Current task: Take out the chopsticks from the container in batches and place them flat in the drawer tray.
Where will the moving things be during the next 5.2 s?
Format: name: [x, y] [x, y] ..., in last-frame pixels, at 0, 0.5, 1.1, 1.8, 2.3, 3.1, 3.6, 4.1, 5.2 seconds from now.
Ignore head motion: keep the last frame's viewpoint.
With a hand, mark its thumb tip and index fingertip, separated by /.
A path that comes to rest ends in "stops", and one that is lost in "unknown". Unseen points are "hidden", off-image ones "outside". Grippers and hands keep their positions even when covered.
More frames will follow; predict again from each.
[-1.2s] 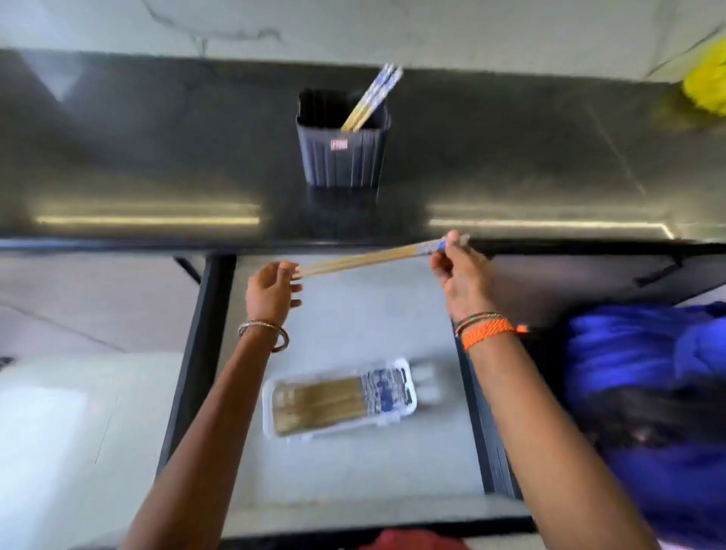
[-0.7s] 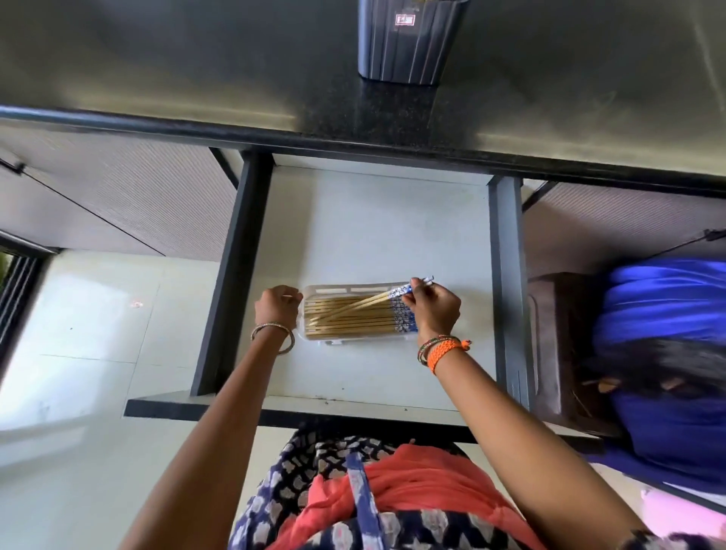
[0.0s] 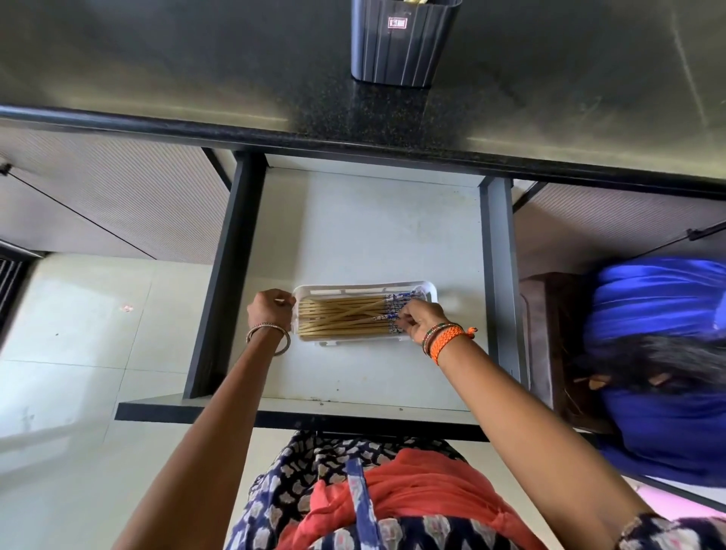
pair of wooden chopsticks with blue-white ends: outside outside outside outside outside [380, 281] [360, 302] hidden hidden
left hand: [289, 303]/[294, 300] [299, 251]/[303, 239] [290, 286]/[298, 284] [339, 48]/[344, 13] [357, 33]/outside [286, 276]/[290, 277] [290, 304]/[298, 301] [289, 272]/[295, 250] [354, 11]/outside
right hand: [403, 322]/[407, 300] [390, 289]/[377, 288] [379, 315]/[364, 324] [479, 4]/[465, 17] outside [446, 265]/[445, 271] [411, 293]/[408, 300] [412, 246]/[413, 243] outside

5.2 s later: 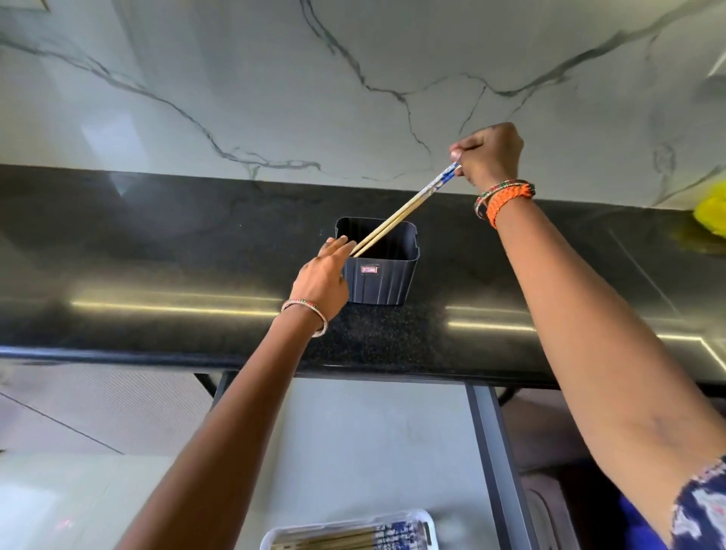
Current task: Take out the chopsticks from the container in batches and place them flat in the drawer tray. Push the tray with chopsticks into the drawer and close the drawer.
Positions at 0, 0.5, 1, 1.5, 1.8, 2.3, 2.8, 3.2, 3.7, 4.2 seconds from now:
pair of wooden chopsticks with blue-white ends: [405, 210] [385, 426] [355, 541] [343, 539] hidden hidden hidden hidden hidden hidden
white plastic tray: [349, 538] [349, 538] [349, 538] outside outside outside outside outside outside hidden
kitchen drawer with dark sides: [365, 488] [365, 488] [365, 488] [365, 488] [365, 488] [365, 488] [365, 488] [356, 530] [357, 415] [361, 391]
left hand: [331, 274]/[351, 237] [249, 506]/[258, 494] outside outside outside outside outside outside [302, 531]/[312, 523] [333, 398]/[334, 347]
right hand: [456, 153]/[455, 152] [471, 446]/[476, 446] [434, 537]/[437, 529] outside outside/[399, 525] outside outside outside outside/[402, 515] [410, 397]/[414, 354]

